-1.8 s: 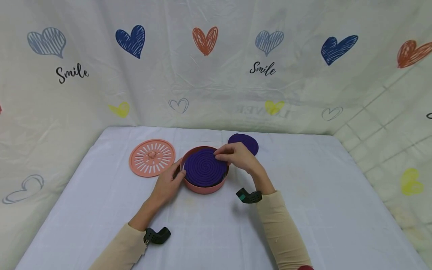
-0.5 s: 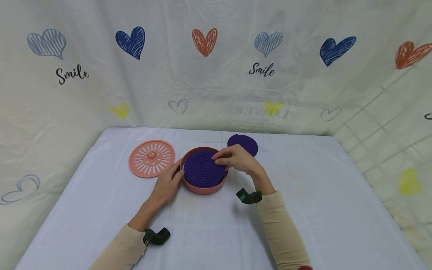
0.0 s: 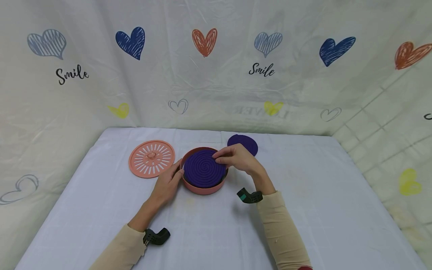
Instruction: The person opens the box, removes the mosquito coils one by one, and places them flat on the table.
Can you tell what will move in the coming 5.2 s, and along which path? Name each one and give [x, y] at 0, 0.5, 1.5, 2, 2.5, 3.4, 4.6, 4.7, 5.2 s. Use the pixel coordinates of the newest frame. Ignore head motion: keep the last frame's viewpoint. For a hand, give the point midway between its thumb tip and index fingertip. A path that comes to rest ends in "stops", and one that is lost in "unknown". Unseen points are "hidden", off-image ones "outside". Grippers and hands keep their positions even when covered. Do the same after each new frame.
purple mosquito coil: [205, 169] [206, 164] [214, 152] [222, 146] [230, 140] [246, 133] [261, 136] [262, 137] [268, 140]
right hand: [221, 160] [224, 157] [232, 147] [239, 142] [248, 137] [264, 133] [278, 137] [279, 138] [285, 141]

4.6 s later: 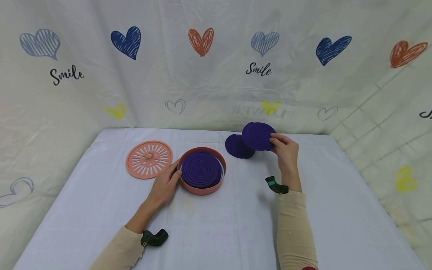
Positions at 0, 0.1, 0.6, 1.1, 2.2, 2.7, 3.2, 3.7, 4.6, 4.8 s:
purple mosquito coil: [259, 136] [260, 136] [266, 139] [270, 142] [272, 146] stops
right hand: [276, 137] [277, 137] [283, 140] [286, 143] [289, 146] [289, 147] [290, 148] [296, 151] [296, 142] [295, 140]

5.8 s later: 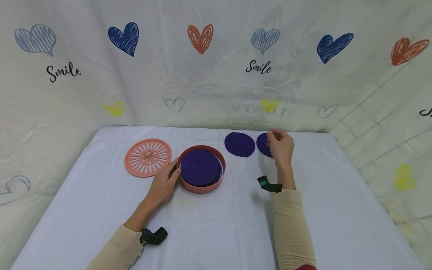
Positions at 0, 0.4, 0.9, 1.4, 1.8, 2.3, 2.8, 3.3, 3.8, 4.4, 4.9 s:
right hand: [276, 131] [270, 131] [259, 131] [251, 131] [242, 134] [232, 137] [224, 141] [218, 146] [215, 150] [215, 152] [214, 154]

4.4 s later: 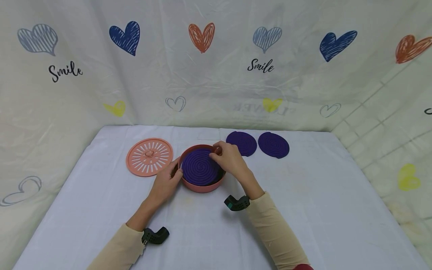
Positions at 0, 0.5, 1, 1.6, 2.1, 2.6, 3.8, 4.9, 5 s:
purple mosquito coil: [201, 167] [201, 167] [201, 167] [201, 167] [201, 167] [203, 164] [213, 153] [225, 145] [226, 144]
right hand: [217, 151] [215, 153] [214, 157] [214, 160] [213, 159] [216, 156] [228, 144] [240, 137] [242, 136]

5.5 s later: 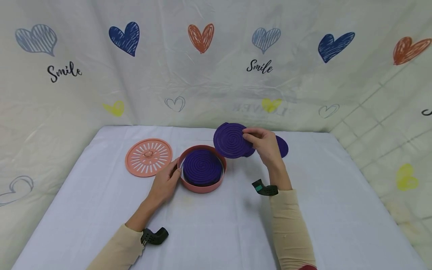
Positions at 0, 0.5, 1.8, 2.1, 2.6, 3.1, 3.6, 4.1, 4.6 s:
purple mosquito coil: [232, 140] [239, 138] [264, 135] [272, 134] [280, 134] [287, 136] [293, 138] [301, 140] [304, 143]
right hand: [249, 133] [256, 131] [282, 131] [289, 130] [298, 132] [306, 134] [310, 137] [318, 140] [322, 144]

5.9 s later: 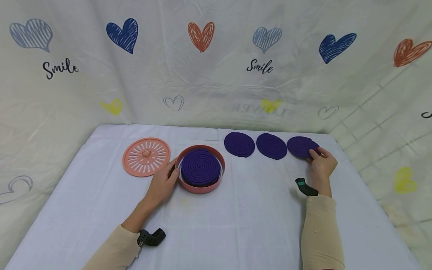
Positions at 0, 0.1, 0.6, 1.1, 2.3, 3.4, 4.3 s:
right hand: [320, 148] [322, 149] [323, 152] [328, 152] [331, 137] [321, 127] [303, 124]

